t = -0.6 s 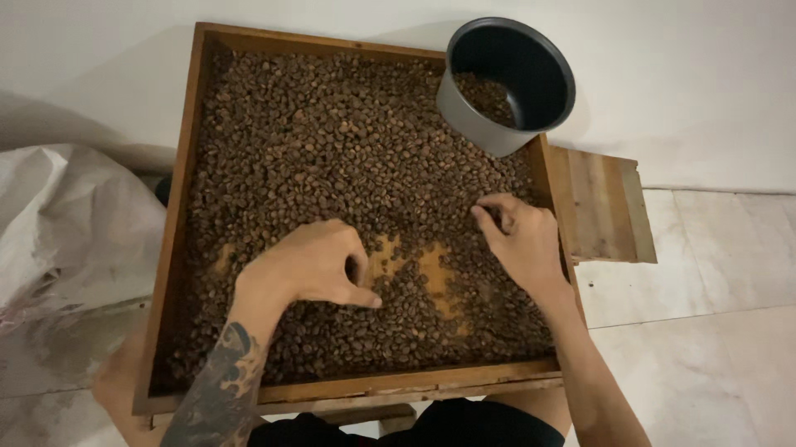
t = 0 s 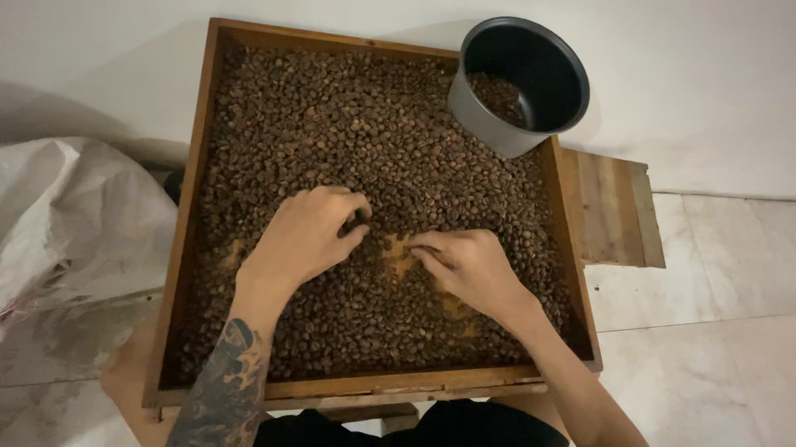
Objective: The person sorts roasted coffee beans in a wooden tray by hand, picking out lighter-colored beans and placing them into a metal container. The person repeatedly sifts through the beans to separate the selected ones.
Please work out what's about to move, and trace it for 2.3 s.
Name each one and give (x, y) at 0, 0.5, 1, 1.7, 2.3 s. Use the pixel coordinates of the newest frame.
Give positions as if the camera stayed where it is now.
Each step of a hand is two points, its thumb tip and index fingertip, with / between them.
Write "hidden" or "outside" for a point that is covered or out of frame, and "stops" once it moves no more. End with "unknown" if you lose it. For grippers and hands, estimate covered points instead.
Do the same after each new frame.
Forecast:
left hand: (362, 230)/(368, 209) (367, 234)/(375, 209) (370, 236)/(382, 211) (382, 237)/(385, 225) (398, 233)/(401, 213)
right hand: (422, 252)/(407, 243) (434, 253)/(420, 241) (490, 220)/(484, 224) (549, 46)/(524, 61) (499, 195)/(506, 170)

